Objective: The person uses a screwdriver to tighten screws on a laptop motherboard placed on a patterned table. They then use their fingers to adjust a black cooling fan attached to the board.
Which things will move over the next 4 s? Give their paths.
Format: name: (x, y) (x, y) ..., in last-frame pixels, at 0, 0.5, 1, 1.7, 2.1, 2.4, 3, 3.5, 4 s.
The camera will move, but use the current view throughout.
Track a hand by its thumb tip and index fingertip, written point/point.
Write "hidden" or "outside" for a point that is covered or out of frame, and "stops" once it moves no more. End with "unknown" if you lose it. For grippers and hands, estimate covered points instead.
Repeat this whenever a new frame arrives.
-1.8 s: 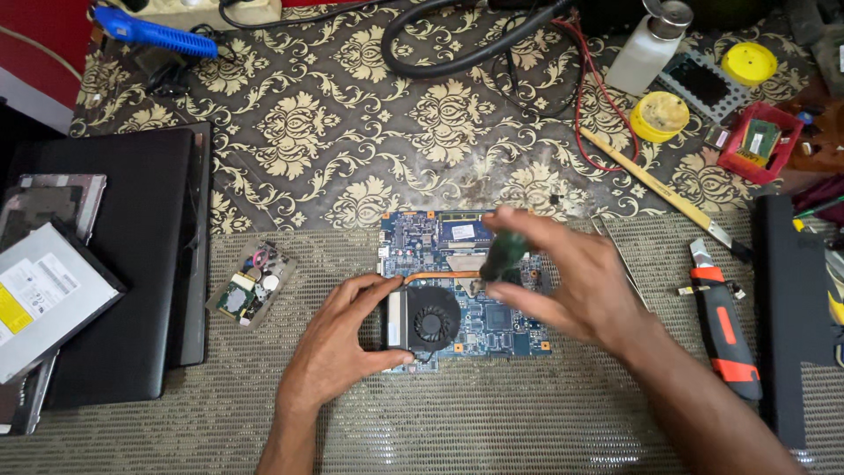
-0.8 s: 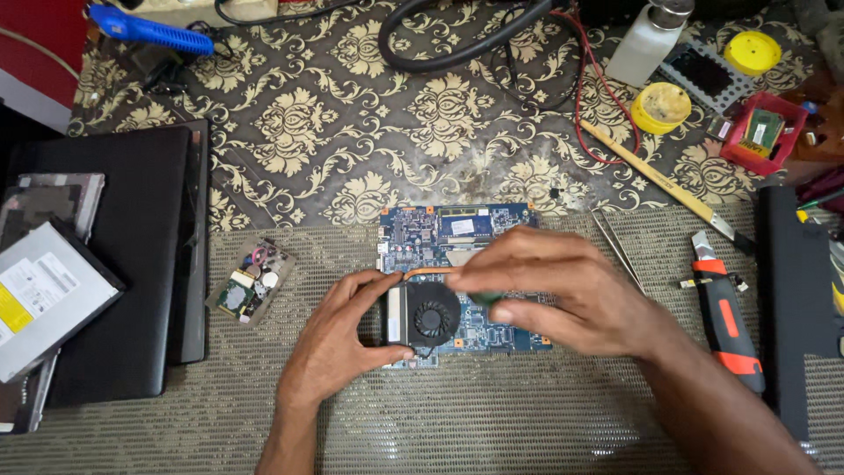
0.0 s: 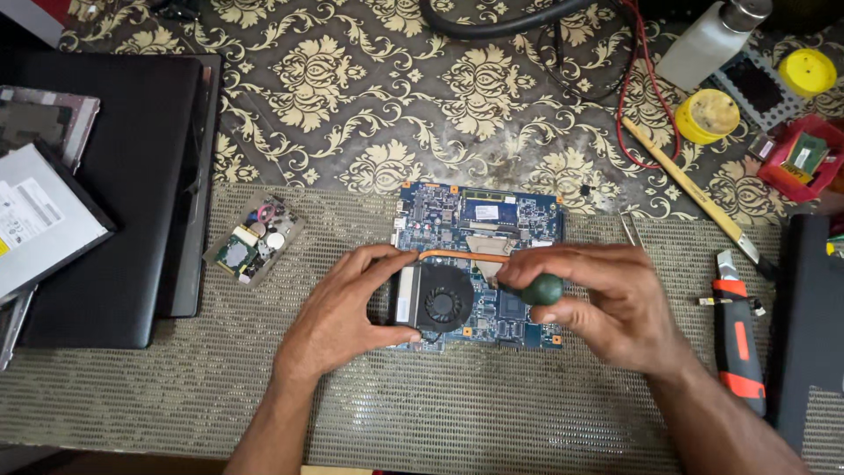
green-handled screwdriver: (530, 289) (532, 288) (530, 283) (557, 261) (601, 202) (598, 203) (560, 226) (566, 217) (563, 214)
right hand: (539, 314)/(510, 280) (547, 321)/(523, 220) (547, 303)/(526, 278) (539, 276)/(554, 240) (605, 195)/(664, 147) (601, 198)/(653, 150) (562, 240)/(561, 209) (574, 225)/(562, 191) (571, 215)/(564, 192)

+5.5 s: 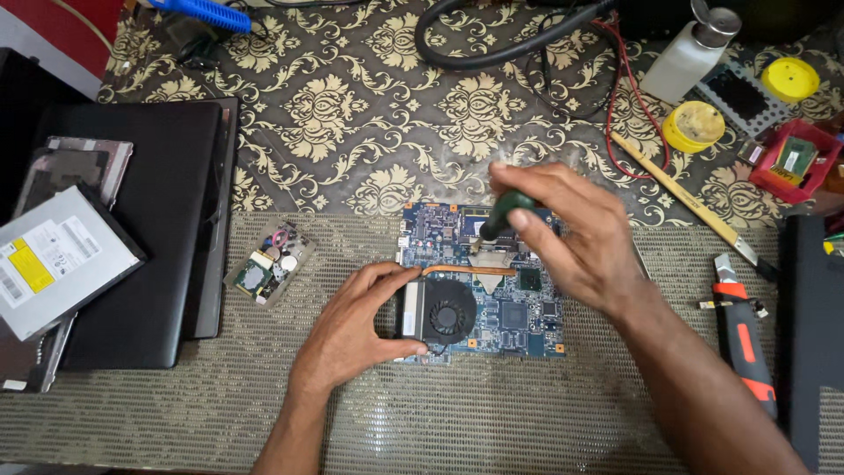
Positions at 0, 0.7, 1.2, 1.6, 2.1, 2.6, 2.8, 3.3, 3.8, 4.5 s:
green-handled screwdriver: (498, 220) (492, 225) (491, 217) (499, 214) (499, 300) (643, 255) (658, 243) (645, 271) stops
right hand: (512, 214)/(495, 174) (499, 232)/(480, 196) (487, 215)/(481, 188) (487, 209)/(489, 188) (464, 323)/(474, 241) (621, 252)/(635, 204) (634, 239)/(659, 211) (620, 203)/(620, 199) (606, 195)/(602, 196) (592, 197)/(611, 209)

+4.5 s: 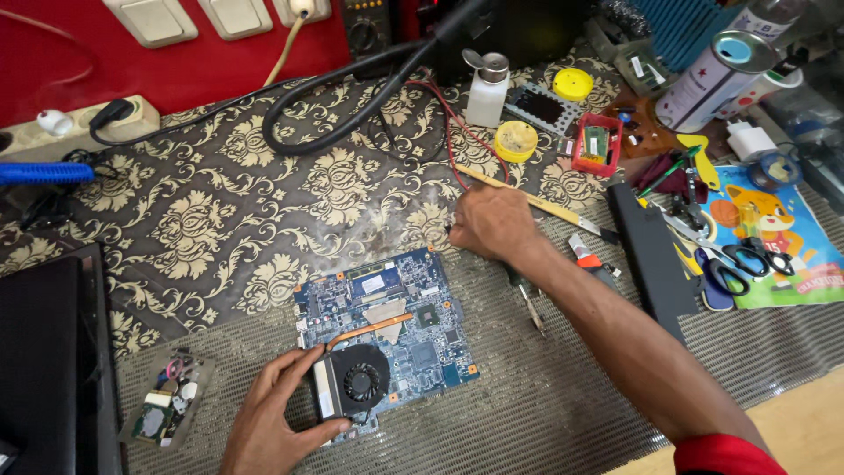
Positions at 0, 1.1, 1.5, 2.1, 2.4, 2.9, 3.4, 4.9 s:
right hand: (461, 225)/(478, 229) (487, 204)/(484, 206) (510, 184)/(544, 211) (502, 211)/(501, 212) (504, 205)/(498, 205) (494, 214)/(493, 217) (616, 119)/(606, 121) (503, 234)/(521, 260)

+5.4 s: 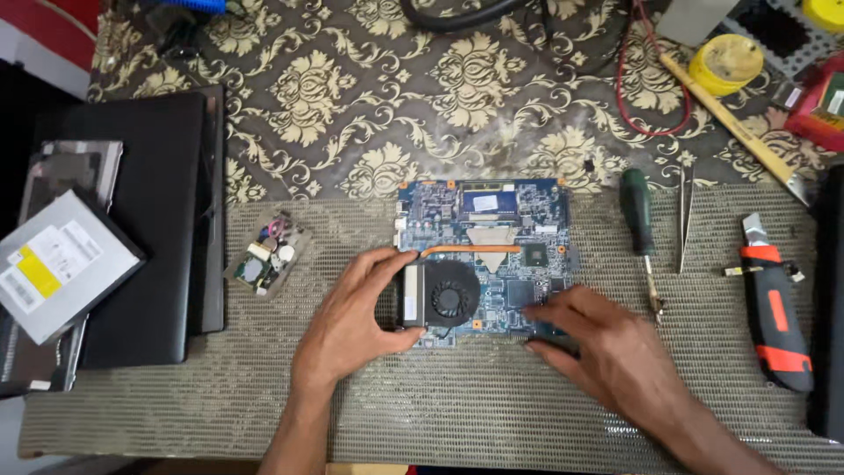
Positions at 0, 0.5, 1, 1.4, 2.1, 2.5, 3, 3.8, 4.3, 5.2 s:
blue laptop motherboard with black cooling fan: (484, 260) (495, 235) (496, 223) stops
left hand: (420, 336)/(410, 253) (437, 322)/(420, 238) (442, 305)/(429, 225) (441, 308)/(429, 226) (463, 300)/(463, 290) (464, 306)/(462, 302) (449, 301)/(449, 281) (424, 297)/(420, 250) stops
right hand: (531, 348)/(529, 314) (555, 311)/(551, 296) (496, 314)/(483, 299) (476, 297)/(479, 305) (478, 304)/(484, 294) (477, 301)/(484, 302) (480, 300)/(479, 296) (467, 311)/(478, 302) (467, 311)/(471, 301) (469, 310)/(481, 309)

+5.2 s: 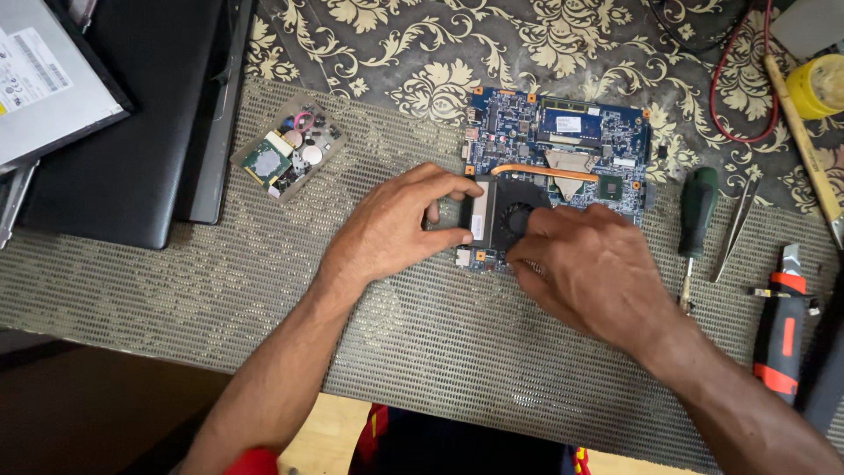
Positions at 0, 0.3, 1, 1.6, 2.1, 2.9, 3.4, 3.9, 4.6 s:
blue laptop motherboard with black cooling fan: (554, 181) (554, 181) (554, 181) (554, 181) (554, 181) (554, 181) (554, 181) (561, 181) (576, 190)
left hand: (471, 244)/(477, 193) (470, 243)/(476, 193) (471, 244)/(475, 193) (464, 243)/(475, 196) (464, 239)/(481, 194) (466, 241)/(479, 190) (444, 206)/(448, 163) (470, 192)/(457, 128) (503, 221)/(472, 125)
right hand: (515, 269)/(526, 271) (521, 262)/(529, 269) (521, 255)/(523, 274) (546, 297)/(524, 279) (537, 292)/(528, 266) (527, 275)/(519, 280) (646, 235)/(644, 200) (639, 201)/(663, 147) (700, 185)/(721, 137)

